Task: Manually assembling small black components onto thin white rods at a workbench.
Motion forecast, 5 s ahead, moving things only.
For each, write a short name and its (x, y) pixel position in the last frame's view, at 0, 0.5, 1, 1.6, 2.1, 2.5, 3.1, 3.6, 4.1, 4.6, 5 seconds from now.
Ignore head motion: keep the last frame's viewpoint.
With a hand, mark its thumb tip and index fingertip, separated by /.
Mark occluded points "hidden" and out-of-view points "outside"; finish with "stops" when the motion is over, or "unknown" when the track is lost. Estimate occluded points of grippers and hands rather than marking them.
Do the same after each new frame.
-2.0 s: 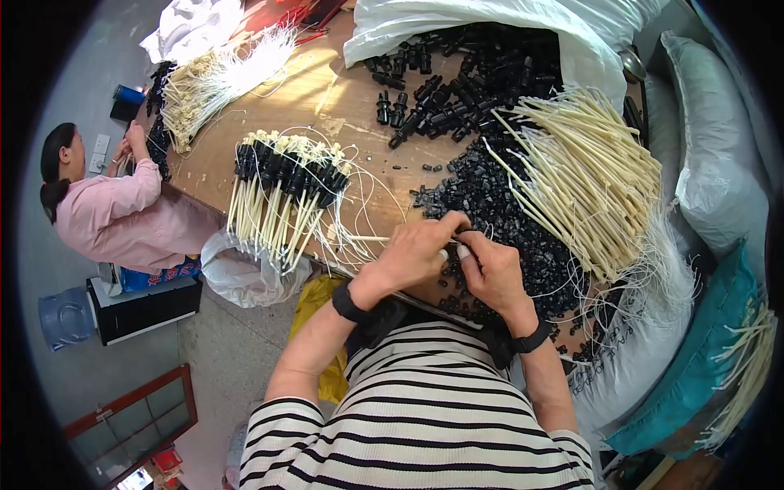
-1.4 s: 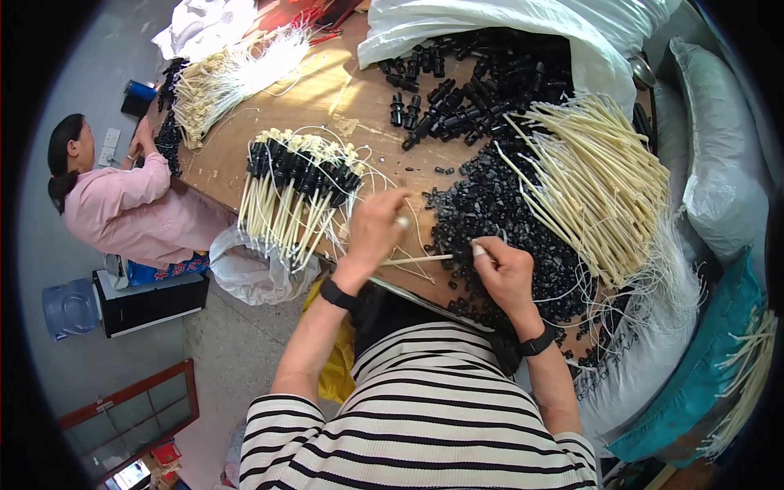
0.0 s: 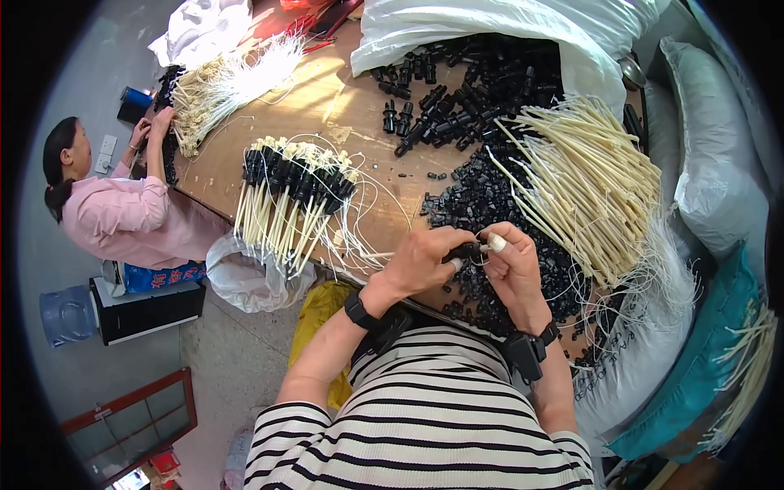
cream rod with white string: (390, 255) (369, 244) hidden hidden hidden hidden hidden hidden hidden hidden hidden
black plastic connector: (464, 251) (460, 244) (285, 163) hidden hidden hidden hidden hidden hidden hidden hidden
cream rod with white string: hidden hidden hidden (500, 203) (461, 219) (460, 219) (411, 198) (456, 220) (374, 242) stops
black plastic connector: (405, 118) (405, 118) (405, 118) (411, 167) (405, 195) (398, 195) (399, 212) (435, 229) (449, 236) (452, 239) (451, 250)
left hand: (456, 258)/(470, 238) (438, 246)/(446, 237) (288, 170)/(275, 142) (408, 174)/(418, 157) (403, 205)/(419, 188) (398, 206)/(417, 183) (409, 221)/(410, 213) (428, 238)/(443, 217) (435, 245)/(452, 227) (440, 251)/(456, 231) (438, 258)/(458, 237)
right hand: (491, 237)/(483, 232) (457, 249)/(461, 235) (451, 247)/(452, 229) (541, 228)/(546, 222) (499, 255)/(501, 242) (500, 254)/(502, 241) (461, 269)/(462, 257) (466, 244)/(467, 238) (467, 242)/(467, 236) (472, 244)/(472, 241) (463, 258)/(459, 242)

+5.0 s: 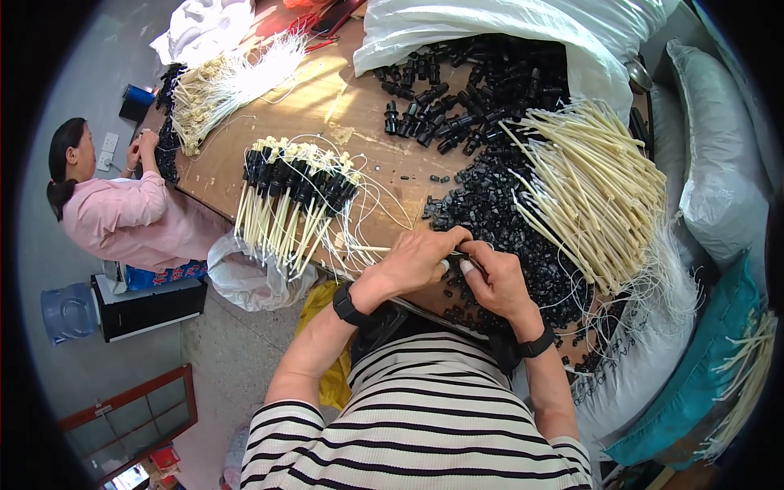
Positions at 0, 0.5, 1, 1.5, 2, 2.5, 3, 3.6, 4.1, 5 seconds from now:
cream rod with white string: (379, 249) (373, 255) (433, 249) (396, 246) (394, 251) (359, 248) hidden hidden hidden hidden
black plastic connector: (453, 256) (466, 253) (477, 251) (461, 238) (472, 250) (451, 239) hidden hidden hidden hidden
cream rod with white string: hidden hidden hidden hidden hidden hidden hidden hidden (474, 230) (430, 195)
black plastic connector: (391, 118) (391, 118) (391, 118) (391, 118) (391, 118) (391, 118) (391, 118) (427, 168) (434, 210) (409, 213)
left hand: (440, 262)/(460, 242) (445, 254)/(450, 252) (428, 190)/(436, 183) (468, 236)/(473, 223) (463, 257)/(477, 239) (436, 247)/(446, 228) (376, 180)/(382, 152) (421, 164)/(435, 160) (431, 207)/(444, 195) (410, 210)/(416, 213)
right hand: (465, 263)/(461, 247) (458, 266)/(455, 253) (491, 243)/(488, 244) (476, 242)/(473, 241) (500, 246)/(491, 237) (458, 244)/(466, 228) (445, 252)/(448, 229) (569, 199)/(573, 187) (504, 256)/(502, 241) (595, 228)/(573, 237)

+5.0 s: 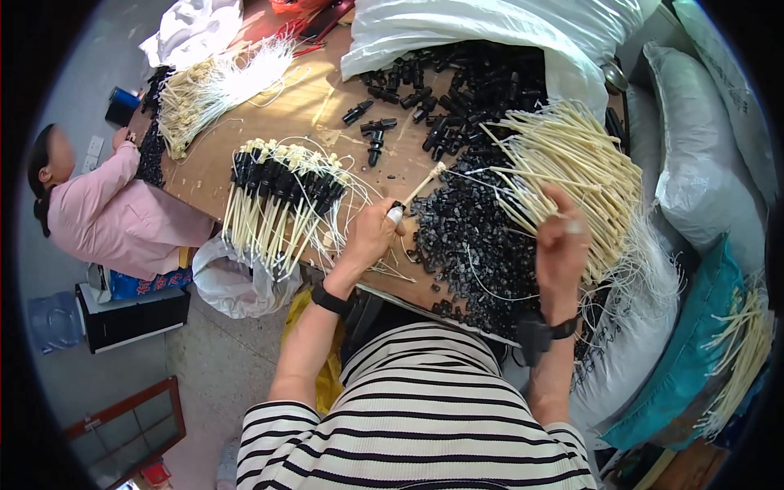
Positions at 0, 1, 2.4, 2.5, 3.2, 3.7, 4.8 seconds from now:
cream rod with white string: (416, 191) (372, 240) (389, 234) (390, 230) (375, 239) (460, 238) hidden
black plastic connector: (396, 211) (441, 233) hidden hidden (434, 230) (443, 239) hidden
left hand: (396, 208)/(401, 211) (430, 246)/(451, 226) (457, 237)/(472, 235) (455, 237)/(470, 234) (437, 232)/(441, 221) (442, 253)/(454, 235) (377, 162)/(376, 150)
right hand: (575, 215)/(555, 224) (457, 241)/(455, 232) (464, 235)/(462, 234) (464, 234)/(463, 233) (454, 244)/(453, 236) (474, 246)/(469, 232) (488, 223)/(491, 212)

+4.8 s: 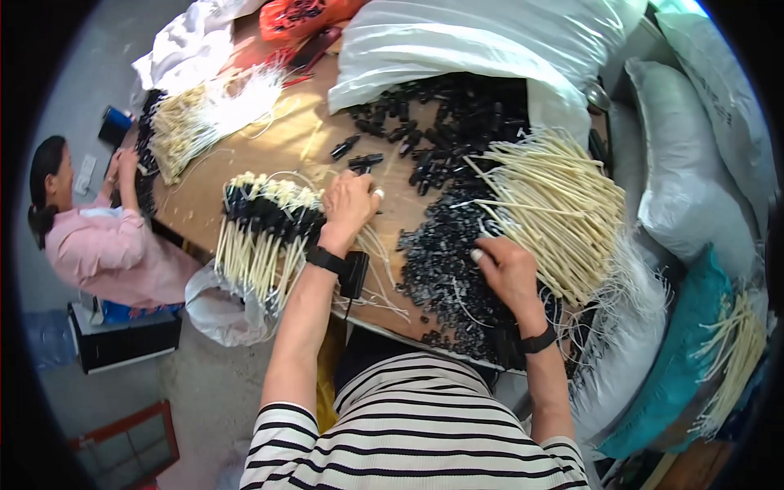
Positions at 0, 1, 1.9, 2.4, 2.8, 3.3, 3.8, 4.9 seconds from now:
cream rod with white string: hidden (466, 267) (426, 257) (350, 294) (369, 299) (392, 304) hidden (363, 289)
black plastic connector: (368, 186) (428, 256) (413, 264) (427, 284) (429, 287) (432, 291) hidden (427, 274)
left hand: (369, 195)/(368, 183) (427, 260)/(431, 253) (400, 270)/(416, 253) (418, 293)/(437, 266) (415, 284)/(423, 281) (386, 251)/(392, 234) (435, 276)/(443, 268) (430, 277)/(437, 267)
right hand: (478, 255)/(480, 244) (480, 259)/(482, 233) (447, 273)/(445, 265) (439, 292)/(435, 280) (435, 290)/(432, 281) (446, 280)/(444, 282) (443, 271)/(443, 271) (441, 278)/(440, 273)

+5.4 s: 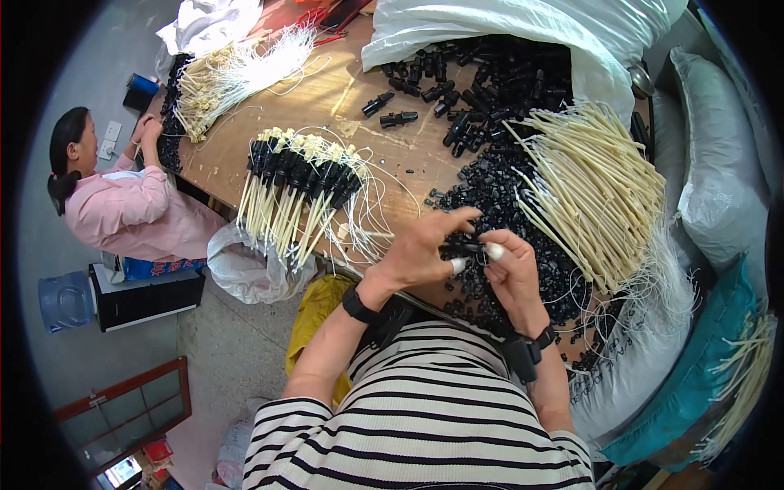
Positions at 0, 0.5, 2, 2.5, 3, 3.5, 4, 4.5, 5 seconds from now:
cream rod with white string: (385, 235) (477, 239) (358, 220) hidden hidden hidden hidden hidden hidden
black plastic connector: (459, 250) (453, 242) (386, 202) (350, 194) stops
cream rod with white string: hidden hidden hidden hidden hidden hidden (481, 212) (481, 248) (487, 242)
black plastic connector: hidden hidden hidden hidden hidden (420, 164) (414, 191) (438, 222) (462, 247)
cream rod with white string: hidden hidden hidden hidden hidden hidden (522, 208) (522, 208) (468, 192)
left hand: (457, 251)/(471, 230) (449, 247)/(455, 230) (373, 209)/(374, 183) (263, 175)/(260, 153) (442, 141)/(461, 125) (421, 175)/(432, 154) (415, 202)/(427, 186) (432, 216)/(450, 209) (455, 255)/(471, 229)
right hand: (485, 247)/(479, 239) (485, 259)/(464, 236) (481, 240)/(480, 232) (451, 254)/(446, 245) (516, 229)/(519, 221) (561, 201)/(564, 201) (523, 251)/(524, 247) (505, 269)/(508, 259) (486, 243)/(498, 237)

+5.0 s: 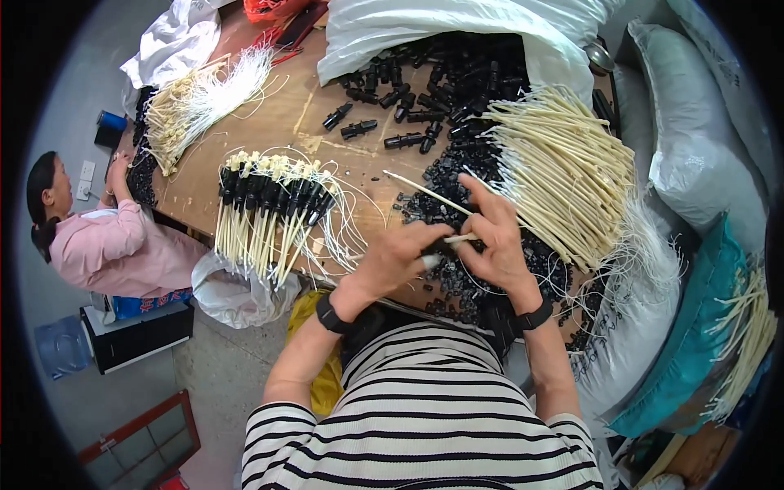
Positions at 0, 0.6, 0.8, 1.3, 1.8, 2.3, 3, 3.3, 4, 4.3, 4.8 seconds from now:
cream rod with white string: (458, 239) (383, 195) (414, 197) (438, 207) (431, 209) (353, 257) hidden hidden hidden (367, 259) (364, 260)
black plastic connector: (435, 247) (373, 211) (403, 212) (421, 223) (415, 227) (425, 240) (416, 245) (421, 242) (431, 235) (430, 235) (423, 233)
left hand: (429, 256)/(441, 229) (385, 216)/(386, 215) (409, 219)/(413, 216) (423, 232)/(424, 215) (419, 236)/(423, 221) (405, 248)/(422, 226) (413, 248)/(419, 237) (411, 246)/(414, 244) (434, 238)/(436, 225) (434, 238)/(441, 216) (423, 231)/(426, 225)
right hand: (458, 240)/(469, 232) (515, 229)/(516, 233) (517, 242)/(490, 234) (504, 210)/(496, 203) (440, 248)/(441, 235) (440, 241)/(439, 234) (435, 249)/(432, 239) (433, 253)/(427, 244) (449, 235)/(446, 236) (443, 238)/(440, 236) (442, 246)/(440, 238)

